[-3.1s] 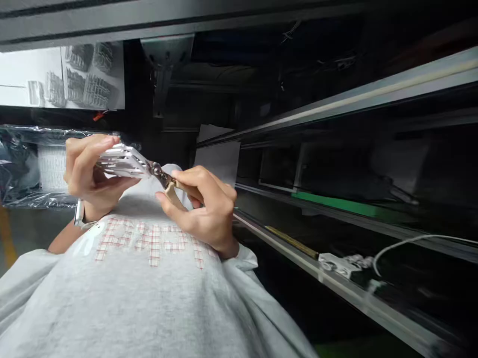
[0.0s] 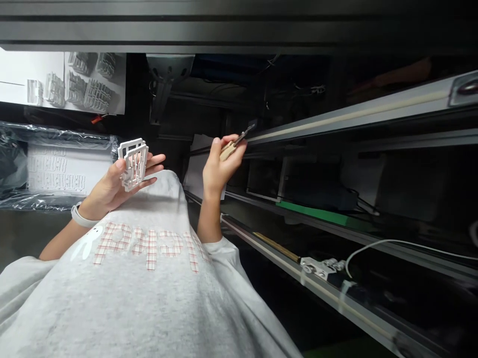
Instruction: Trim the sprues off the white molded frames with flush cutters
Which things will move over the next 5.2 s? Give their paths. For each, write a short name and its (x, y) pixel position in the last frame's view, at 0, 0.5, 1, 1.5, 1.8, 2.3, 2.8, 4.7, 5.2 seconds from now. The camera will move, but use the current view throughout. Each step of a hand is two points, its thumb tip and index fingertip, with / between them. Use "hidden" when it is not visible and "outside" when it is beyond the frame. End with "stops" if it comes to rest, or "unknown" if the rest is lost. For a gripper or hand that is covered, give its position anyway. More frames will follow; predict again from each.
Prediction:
flush cutters with tan handles: (235, 144) (183, 155) (179, 147) (183, 146) (178, 151) (166, 151) (160, 150) (155, 148) (155, 152)
stack of white molded frames: (133, 164) (151, 163) (147, 163) (147, 166) (147, 162) (142, 165) (142, 165) hidden hidden
left hand: (125, 153)/(152, 155) (152, 169)/(162, 151) (158, 182)/(155, 145) (158, 182)/(153, 148) (157, 182)/(154, 148) (148, 178)/(146, 154) (147, 178)/(144, 158) unknown
right hand: (215, 137)/(219, 141) (146, 170)/(168, 151) (149, 170)/(163, 150) (155, 173)/(164, 150) (144, 174)/(160, 153) (143, 170)/(154, 155) (139, 166)/(149, 154) (147, 145)/(150, 151) (148, 151)/(149, 155)

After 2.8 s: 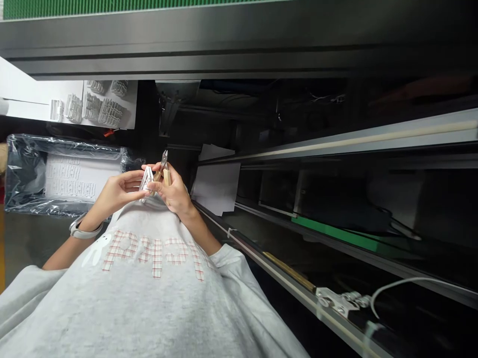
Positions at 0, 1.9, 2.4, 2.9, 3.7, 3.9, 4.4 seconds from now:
flush cutters with tan handles: (164, 169) (161, 163) (162, 167) (161, 183) (167, 182) stops
stack of white molded frames: (147, 182) hidden hidden (67, 117) stops
right hand: (143, 185)/(154, 171) (154, 161)/(157, 166) (154, 166)/(155, 169) (154, 183)/(159, 187) (158, 186)/(164, 186) stops

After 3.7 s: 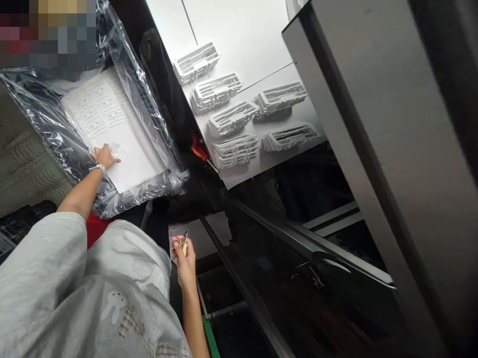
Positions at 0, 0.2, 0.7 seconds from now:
left hand: (121, 156)/(110, 149) (118, 158)/(112, 156) (122, 165)/(116, 162)

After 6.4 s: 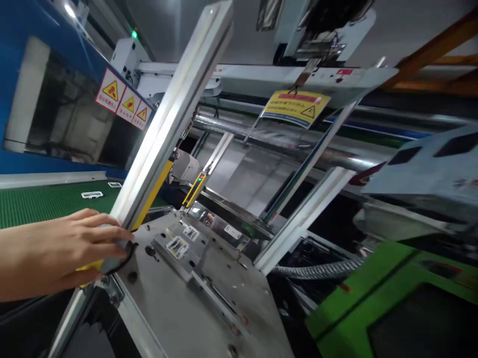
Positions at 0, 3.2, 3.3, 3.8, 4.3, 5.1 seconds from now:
flush cutters with tan handles: hidden outside (26, 352) outside hidden hidden
pair of white molded frames: (93, 195) (63, 199) (26, 211) outside hidden hidden
left hand: (100, 262)/(129, 263) (63, 203)/(61, 203) (20, 221)/(28, 221) outside unknown

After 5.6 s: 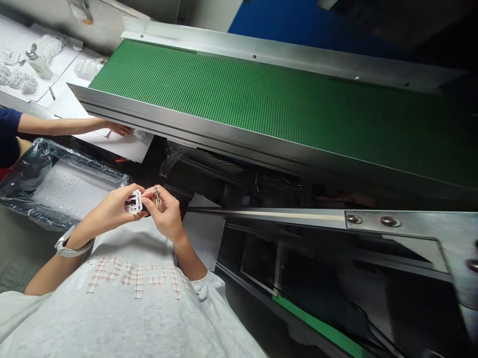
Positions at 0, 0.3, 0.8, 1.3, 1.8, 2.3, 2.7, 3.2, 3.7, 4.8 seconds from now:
flush cutters with tan handles: (158, 198) (153, 198) (160, 198) (160, 197) (160, 196) (157, 199) (169, 202) (168, 226) (158, 204) (157, 200)
pair of white molded frames: (134, 203) (133, 201) (133, 197) (138, 198) (132, 194) (129, 197) (138, 198) (122, 189) (125, 197) (127, 197)
left hand: (146, 210)/(145, 200) (145, 211)/(143, 191) (150, 204)/(143, 192) (149, 206)/(147, 187) (143, 201)/(137, 187) (141, 206)/(135, 191) (147, 207)/(142, 192) (136, 196)/(129, 179) (138, 210)/(135, 186) (140, 211)/(138, 187)
right hand: (141, 197)/(143, 201) (141, 196)/(145, 204) (144, 198)/(146, 201) (144, 193)/(146, 199) (144, 191)/(145, 198) (142, 195)/(144, 200) (153, 203)/(156, 209) (158, 225)/(164, 223) (148, 213)/(155, 194) (150, 204)/(157, 196)

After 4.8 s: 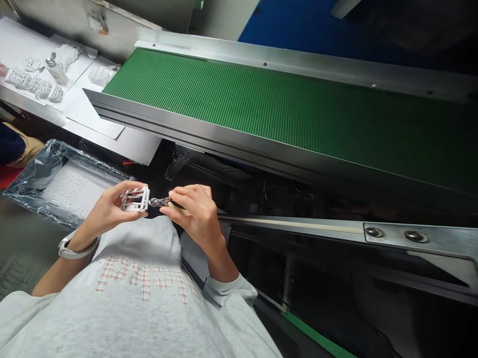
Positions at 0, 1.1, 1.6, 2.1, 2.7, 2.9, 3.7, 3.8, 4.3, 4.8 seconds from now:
flush cutters with tan handles: (166, 203) (170, 195) (168, 203) (170, 204) (172, 204) (172, 203) (170, 205) (169, 205) (172, 198) (175, 198)
pair of white molded frames: (136, 199) (139, 202) (138, 197) (144, 198) (148, 198) (146, 199) (143, 198) (143, 198) (137, 202) (136, 197)
left hand: (148, 213)/(147, 189) (144, 206)/(151, 191) (149, 210)/(150, 186) (155, 212)/(157, 185) (158, 212)/(160, 185) (157, 212)/(159, 185) (155, 210)/(155, 187) (154, 210)/(155, 188) (154, 223)/(152, 188) (151, 203)/(146, 183)
right hand: (160, 207)/(166, 200) (162, 200)/(172, 196) (158, 208)/(167, 200) (163, 207)/(170, 200) (166, 205)/(172, 199) (166, 206)/(171, 200) (164, 207)/(169, 204) (162, 206)/(168, 206) (167, 201)/(174, 199) (169, 202)/(176, 199)

